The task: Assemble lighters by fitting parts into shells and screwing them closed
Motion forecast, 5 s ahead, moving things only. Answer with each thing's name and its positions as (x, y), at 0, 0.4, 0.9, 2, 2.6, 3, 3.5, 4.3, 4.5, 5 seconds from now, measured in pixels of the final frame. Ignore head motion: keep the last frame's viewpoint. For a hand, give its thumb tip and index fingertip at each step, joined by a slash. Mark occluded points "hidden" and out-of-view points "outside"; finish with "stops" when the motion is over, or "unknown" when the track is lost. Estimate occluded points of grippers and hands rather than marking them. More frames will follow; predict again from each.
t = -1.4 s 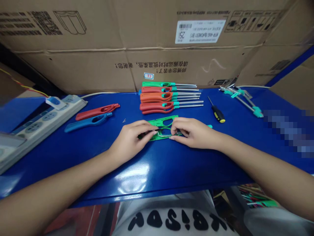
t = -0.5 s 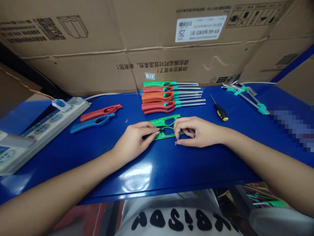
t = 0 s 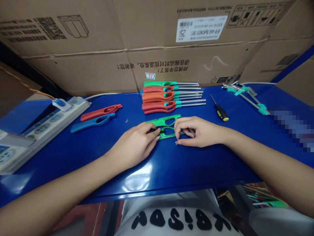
left hand: (159, 139)/(161, 132) (152, 141)/(161, 131) (160, 145)/(167, 133) (152, 147)/(163, 138) (152, 148)/(168, 142) (153, 149)/(168, 142) (152, 149)/(168, 142) (151, 146)/(169, 141) (151, 144)/(168, 140) (154, 145)/(169, 139)
right hand: (178, 145)/(179, 141) (177, 143)/(179, 141) (176, 134)/(174, 135) (178, 144)/(178, 141) (180, 142)/(179, 140) (182, 142)/(180, 141) (182, 145)/(178, 141) (200, 102)/(197, 103) (229, 92)/(230, 87) (231, 96)/(234, 92)

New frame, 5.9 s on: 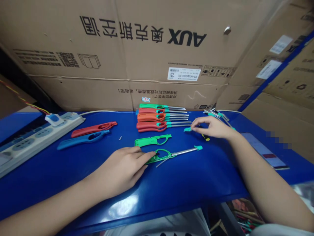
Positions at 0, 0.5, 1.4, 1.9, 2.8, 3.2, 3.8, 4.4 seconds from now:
small teal trigger piece: (188, 130) (180, 134) (158, 155) stops
left hand: (145, 163)/(156, 154) (149, 162)/(156, 155) (150, 163)/(155, 156) (150, 163)/(155, 156) (147, 165)/(160, 155) (147, 165)/(160, 156) (149, 165)/(153, 164) (148, 165)/(157, 163)
right hand: (193, 129)/(192, 129) (184, 136)/(185, 136) (164, 155)/(164, 157) (164, 156)/(165, 158) (168, 159)/(164, 159) (170, 158)/(167, 161) (171, 159)/(169, 161) (173, 157)/(169, 157)

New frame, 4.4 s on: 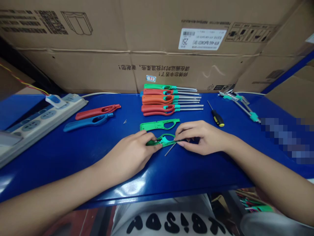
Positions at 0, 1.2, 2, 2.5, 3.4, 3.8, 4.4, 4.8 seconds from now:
green lighter shell with metal nozzle: (162, 142) (166, 141) (166, 141) (167, 141) (157, 147) (161, 145) stops
left hand: (154, 149)/(163, 147) (152, 147)/(164, 139) (153, 148)/(165, 141) (155, 148)/(166, 141) (159, 130)/(162, 134) (160, 136)/(166, 134) (164, 147)/(170, 133) (164, 146)/(168, 136)
right hand: (182, 142)/(177, 143) (260, 97)/(261, 97) (227, 99)/(231, 100) unknown

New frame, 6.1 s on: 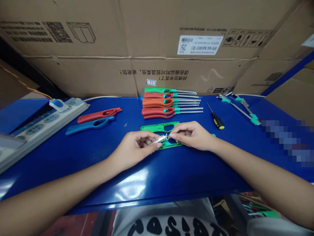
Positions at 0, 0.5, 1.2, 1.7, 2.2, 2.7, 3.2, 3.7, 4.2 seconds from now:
clear lighter gas tank: (160, 140) (159, 142) (160, 142) (160, 143) (159, 144) (162, 141) (160, 142) (155, 143) (154, 145)
left hand: (162, 146)/(162, 141) (163, 147)/(164, 142) (163, 147)/(166, 141) (163, 148)/(166, 142) (163, 148)/(167, 143) (164, 146)/(166, 142) (164, 146)/(166, 143) (160, 146)/(161, 140) (156, 149)/(158, 146)
right hand: (170, 138)/(170, 139) (170, 139)/(171, 141) (170, 140)/(171, 141) (168, 140)/(171, 141) (166, 143)/(173, 143) (167, 137)/(172, 139) (168, 137)/(171, 141) (169, 132)/(172, 137) (171, 130)/(171, 134)

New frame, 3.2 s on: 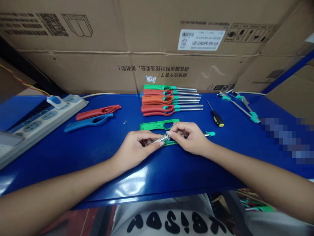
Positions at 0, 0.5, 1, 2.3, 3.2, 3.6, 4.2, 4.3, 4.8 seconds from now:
green lighter shell cover half: (159, 125) (159, 125) (159, 125) (159, 125) (159, 125) (159, 125) (163, 125) (163, 128) (164, 137)
clear lighter gas tank: (159, 140) (155, 140) (153, 142) (154, 143) hidden hidden (156, 143) (156, 143) hidden
left hand: (164, 144)/(165, 140) (159, 143)/(160, 137) (156, 146)/(158, 144) (154, 145)/(157, 143) (157, 148)/(168, 144) (156, 147)/(168, 144) (153, 136)/(161, 123) (154, 136)/(161, 124) (157, 146)/(162, 137)
right hand: (167, 134)/(171, 139) (169, 129)/(171, 134) (170, 127)/(171, 132) (173, 143)/(164, 137) (181, 140)/(181, 140) (179, 127)/(172, 126) (177, 125)/(179, 123) (177, 125)/(177, 124) (174, 142)/(168, 132)

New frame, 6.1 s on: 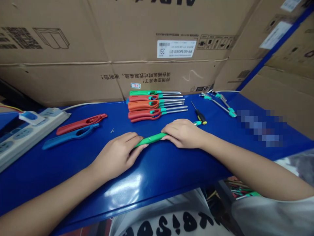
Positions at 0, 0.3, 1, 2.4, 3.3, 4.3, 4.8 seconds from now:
green lighter shell with metal nozzle: (152, 141) (152, 143) (146, 149) (146, 140) (141, 136) (146, 143) (147, 146)
green lighter shell cover half: (152, 138) (152, 141) (146, 146) (145, 138) (141, 134) (146, 140) (147, 144)
small teal trigger piece: hidden hidden (154, 141) (148, 136) (143, 131) (150, 139) (150, 142)
left hand: (146, 145)/(146, 145) (149, 147)/(147, 147) (150, 139)/(152, 154) (146, 134)/(138, 152) (142, 131)/(133, 147) (149, 137)/(140, 153) (149, 141)/(139, 158)
right hand: (162, 139)/(163, 136) (159, 143)/(160, 139) (165, 142)/(160, 142) (169, 127)/(163, 114) (181, 114)/(178, 110) (166, 132)/(161, 124) (166, 134)/(164, 132)

